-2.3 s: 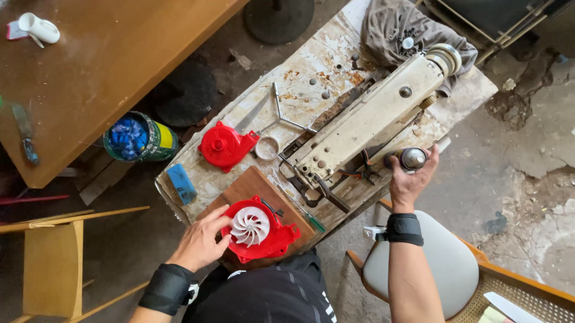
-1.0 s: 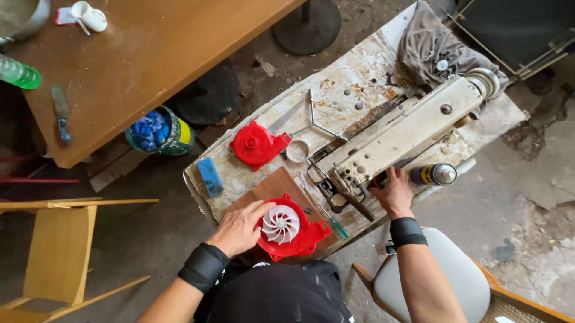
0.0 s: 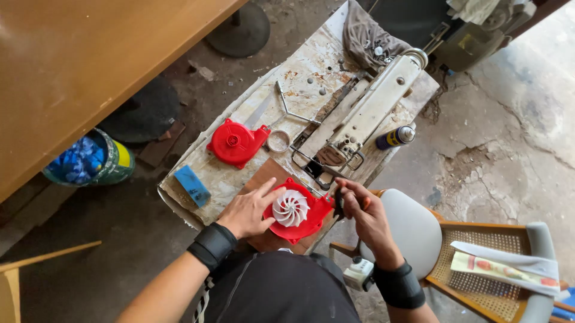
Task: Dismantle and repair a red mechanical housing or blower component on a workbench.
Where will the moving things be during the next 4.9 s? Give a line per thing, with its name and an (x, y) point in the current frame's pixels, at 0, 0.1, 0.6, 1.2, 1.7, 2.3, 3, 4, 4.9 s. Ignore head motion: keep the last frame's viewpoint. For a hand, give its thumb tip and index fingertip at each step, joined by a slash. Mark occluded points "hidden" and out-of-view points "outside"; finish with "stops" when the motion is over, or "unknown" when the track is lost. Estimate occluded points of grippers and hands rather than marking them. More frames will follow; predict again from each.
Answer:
black and orange pliers: (341, 201) (332, 201) (313, 203) (304, 202) (309, 201) (304, 204) (301, 203) (289, 206) (294, 213)
left hand: (271, 220)/(276, 194) (271, 221)/(276, 198) (277, 214)/(285, 188) (277, 203)/(288, 189) (277, 207)/(287, 186) (279, 206)/(288, 189) (280, 204)/(287, 188) (279, 199)/(281, 192) (290, 217)/(288, 205)
right hand: (346, 193)/(337, 182) (338, 191)/(327, 178) (327, 183)/(317, 169) (320, 188)/(308, 191) (321, 202)/(311, 189) (316, 212)/(303, 195) (307, 208)/(299, 199) (282, 202)/(282, 213) (289, 182)/(286, 198)

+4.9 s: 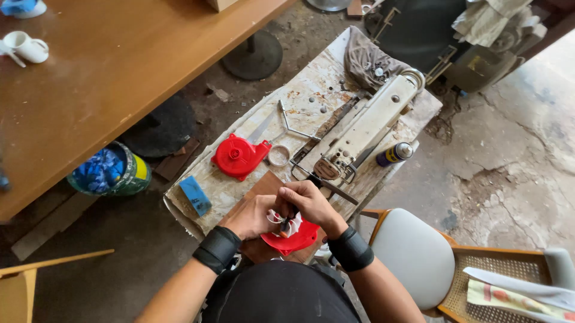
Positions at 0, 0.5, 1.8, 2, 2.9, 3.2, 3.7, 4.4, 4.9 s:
left hand: (282, 225)/(281, 214) (286, 236)/(293, 211) (270, 206)/(276, 187) (272, 209)/(275, 190) (275, 224)/(286, 192) (282, 235)/(288, 190) (277, 224)/(289, 190) (274, 214)/(292, 191) (278, 226)/(293, 187)
right hand: (282, 191)/(279, 206) (281, 207)/(285, 189) (291, 235)/(285, 201) stops

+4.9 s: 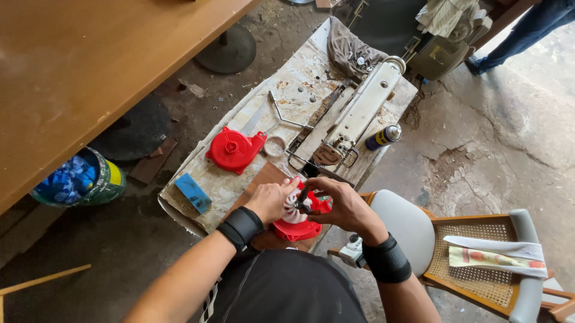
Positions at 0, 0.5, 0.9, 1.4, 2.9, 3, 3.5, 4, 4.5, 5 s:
black and orange pliers: (303, 201) (303, 202) (302, 201) (303, 202) (302, 204) (302, 204) (302, 204) (302, 203) (303, 207) (307, 215)
left hand: (284, 214)/(296, 175) (297, 229)/(300, 171) (285, 204)/(295, 170) (299, 217)/(298, 169) (289, 230)/(290, 176) (284, 220)/(287, 176) (289, 204)/(283, 192) (286, 208)/(293, 179) (285, 199)/(293, 191) (295, 208)/(301, 199)
right hand: (309, 217)/(303, 185) (309, 217)/(304, 183) (309, 218)/(304, 186) (308, 216)/(304, 183) (309, 217)/(303, 185) (308, 217)/(304, 186) (309, 219)/(303, 185) (308, 215)/(301, 188) (315, 222)/(298, 193) (318, 203)/(300, 200)

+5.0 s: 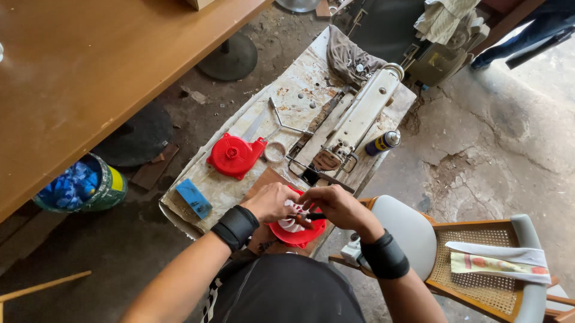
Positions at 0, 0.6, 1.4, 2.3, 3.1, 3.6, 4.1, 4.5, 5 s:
black and orange pliers: (307, 218) (325, 226) hidden (308, 219) (291, 245) (324, 233) (416, 209) (398, 174) (378, 171)
red blower housing with white impeller: (296, 219) (295, 208) (354, 222) stops
left hand: (296, 211)/(302, 203) (289, 214)/(297, 208) (284, 200)/(287, 184) unknown
right hand: (319, 205)/(300, 203) (342, 216)/(327, 227) (392, 232)/(390, 231) (312, 249)/(311, 249) (288, 251)/(286, 248) (320, 240)/(320, 240) (411, 222)/(410, 220) (397, 190)/(398, 192) (366, 184)/(366, 180)

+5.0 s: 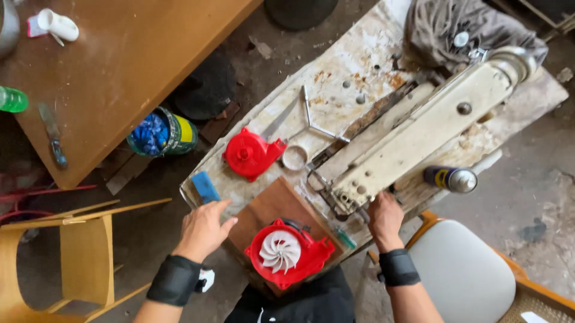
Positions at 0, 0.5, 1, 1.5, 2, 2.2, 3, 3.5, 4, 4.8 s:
Y-shaped metal socket wrench: (310, 126) (316, 129) (324, 109) (317, 277) (275, 310) (272, 312) (270, 283) (259, 282) (250, 283) (254, 298)
left hand: (236, 214)/(230, 194) (301, 141)/(300, 143) (315, 110)/(314, 114) (311, 273)/(315, 262) outside/(280, 319) outside/(264, 313) (267, 240)/(273, 235) (268, 251)/(278, 233) (270, 250)/(280, 234) (277, 252)/(286, 236)
right hand: (374, 198)/(376, 193) (395, 220)/(396, 215) (409, 247)/(414, 243) (376, 295)/(366, 244) (300, 292)/(292, 274) (306, 299)/(295, 278) (277, 275)/(285, 272) (267, 272)/(280, 278) (260, 274)/(270, 278) (253, 294)/(260, 281)

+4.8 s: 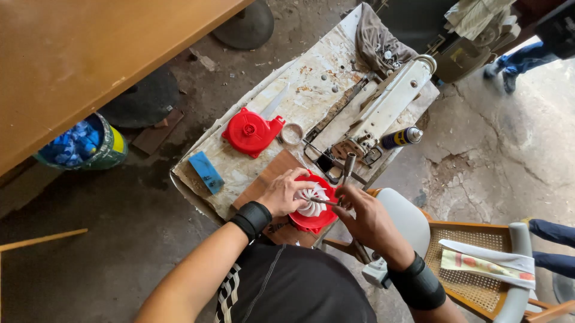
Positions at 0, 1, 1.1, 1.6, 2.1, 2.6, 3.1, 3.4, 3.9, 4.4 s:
Y-shaped metal socket wrench: (341, 204) (340, 197) (342, 190) (338, 196) (327, 202) (337, 198) (332, 195) (324, 194) stops
left hand: (306, 205)/(314, 187) (308, 204)/(316, 186) (307, 204)/(316, 187) (307, 203)/(315, 186) (319, 207)/(325, 199) (324, 204)/(323, 199) (323, 200)/(322, 194) (321, 197)/(323, 197) (322, 193)/(328, 192) (328, 197)/(322, 189)
right hand: (333, 209)/(336, 196) (348, 210)/(329, 202) (343, 198)/(338, 195) (346, 201)/(332, 197) (337, 208)/(317, 197) (346, 227)/(348, 201) (347, 215)/(343, 203) (365, 203)/(363, 187) (327, 207)/(323, 192) (322, 209)/(319, 199)

